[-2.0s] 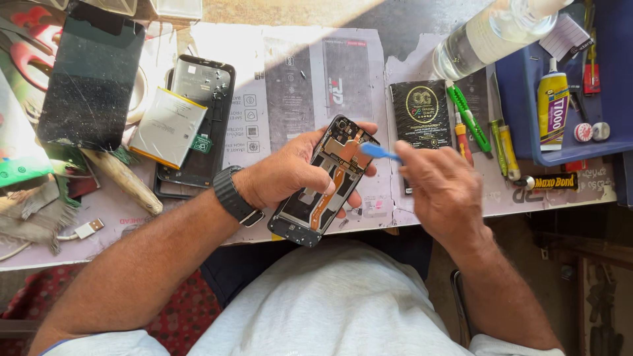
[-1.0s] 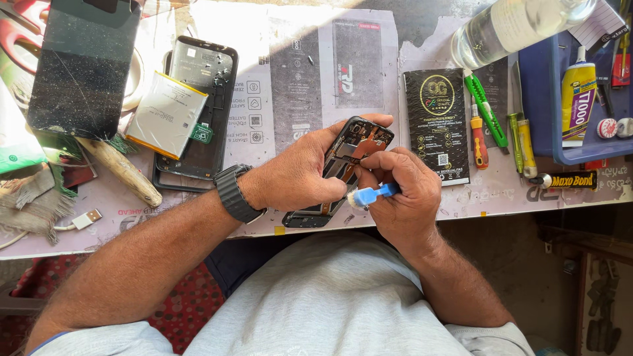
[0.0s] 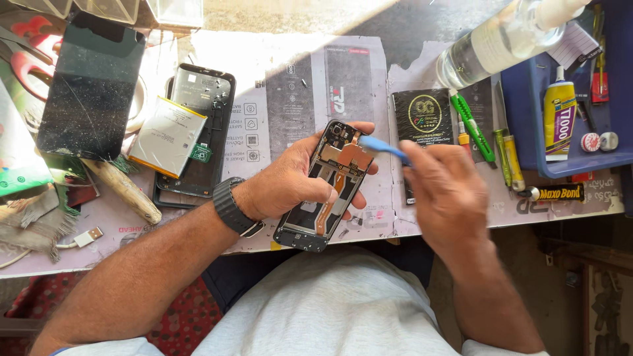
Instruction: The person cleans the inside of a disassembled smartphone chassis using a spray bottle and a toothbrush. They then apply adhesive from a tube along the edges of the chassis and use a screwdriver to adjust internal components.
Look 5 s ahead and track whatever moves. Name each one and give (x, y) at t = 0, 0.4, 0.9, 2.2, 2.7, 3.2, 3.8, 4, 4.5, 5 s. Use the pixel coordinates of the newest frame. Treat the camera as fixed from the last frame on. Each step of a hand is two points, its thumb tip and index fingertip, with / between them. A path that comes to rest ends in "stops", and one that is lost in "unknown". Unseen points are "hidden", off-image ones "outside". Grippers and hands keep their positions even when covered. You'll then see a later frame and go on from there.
open smartphone chassis with orange flex cable: (324, 186) (324, 185) (322, 186) (326, 188) (327, 190) (329, 190) (323, 188) (321, 184) (317, 173) (315, 172)
blue toothbrush: (404, 155) (405, 153) (404, 161) (404, 157) (394, 151) (384, 151) (361, 165) (352, 174) (324, 222) (323, 235)
left hand: (325, 197)/(368, 125) (329, 194)/(367, 127) (327, 196)/(366, 129) (325, 200)/(374, 132) (327, 201)/(377, 137) (332, 200)/(375, 145) (301, 121)/(376, 129) (294, 118)/(371, 124) (294, 120)/(362, 114) (293, 118)/(356, 133)
right hand: (407, 170)/(408, 146) (400, 164)/(404, 143) (402, 169)/(405, 146) (399, 168)/(400, 145) (392, 160)/(391, 137) (390, 154)/(388, 130) (382, 158)/(372, 141) (374, 163)/(367, 150) (346, 216)/(330, 198) (344, 233)/(327, 216)

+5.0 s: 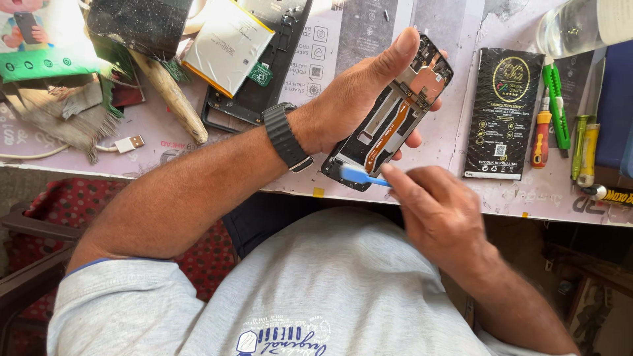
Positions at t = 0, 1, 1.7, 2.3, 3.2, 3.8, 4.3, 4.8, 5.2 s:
open smartphone chassis with orange flex cable: (388, 115) (393, 108) (414, 120) (439, 123) (429, 121) (424, 135) (425, 133) (420, 122) (419, 126)
blue toothbrush: (386, 183) (403, 185) (445, 169) (611, 185) (589, 170) (582, 171) stops
left hand: (400, 36)/(437, 83) (398, 40)/(439, 76) (438, 55)/(464, 99) (470, 70)/(479, 100) (473, 91)/(477, 88) (432, 143)/(471, 116) (443, 127)/(475, 110) (436, 62)/(466, 79) (436, 73)/(455, 99)
right hand: (393, 191)/(384, 167) (415, 185)/(408, 169) (468, 179)/(460, 157) (597, 201)/(611, 192) (599, 159)/(608, 153) (469, 129)/(506, 96) (465, 126)/(497, 107) (410, 155)/(448, 124) (442, 124)/(458, 108)

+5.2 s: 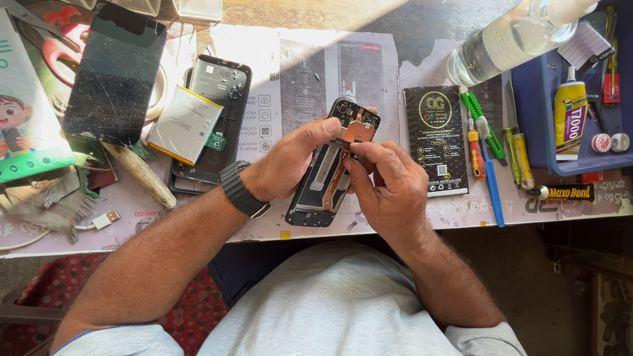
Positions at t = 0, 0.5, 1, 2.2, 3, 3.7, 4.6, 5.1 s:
clear spray bottle: (510, 41) (510, 41) (510, 41) (510, 41) (510, 41) (530, 41) (409, 217) (432, 247)
left hand: (328, 122)/(360, 136) (338, 134)/(369, 126) (341, 133)/(372, 129) (337, 135)/(364, 128) (339, 156)/(354, 150) (349, 153)/(374, 135) (345, 162)/(374, 146) (342, 163)/(374, 144)
right hand: (347, 160)/(354, 146) (351, 160)/(359, 154) (353, 160)/(360, 152) (351, 158)/(358, 156) (353, 165)/(352, 159) (517, 45)/outside (397, 226)/(440, 140) (480, 248)/(467, 133)

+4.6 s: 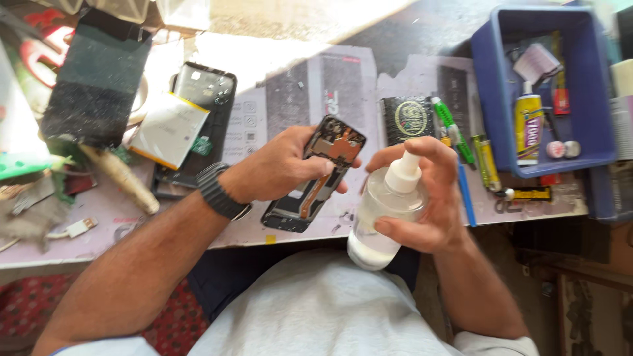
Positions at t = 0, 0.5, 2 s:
clear spray bottle: (388, 213) (410, 238) (384, 207)
right hand: (378, 224)/(412, 142) (452, 238)/(434, 136) (356, 208)/(384, 152)

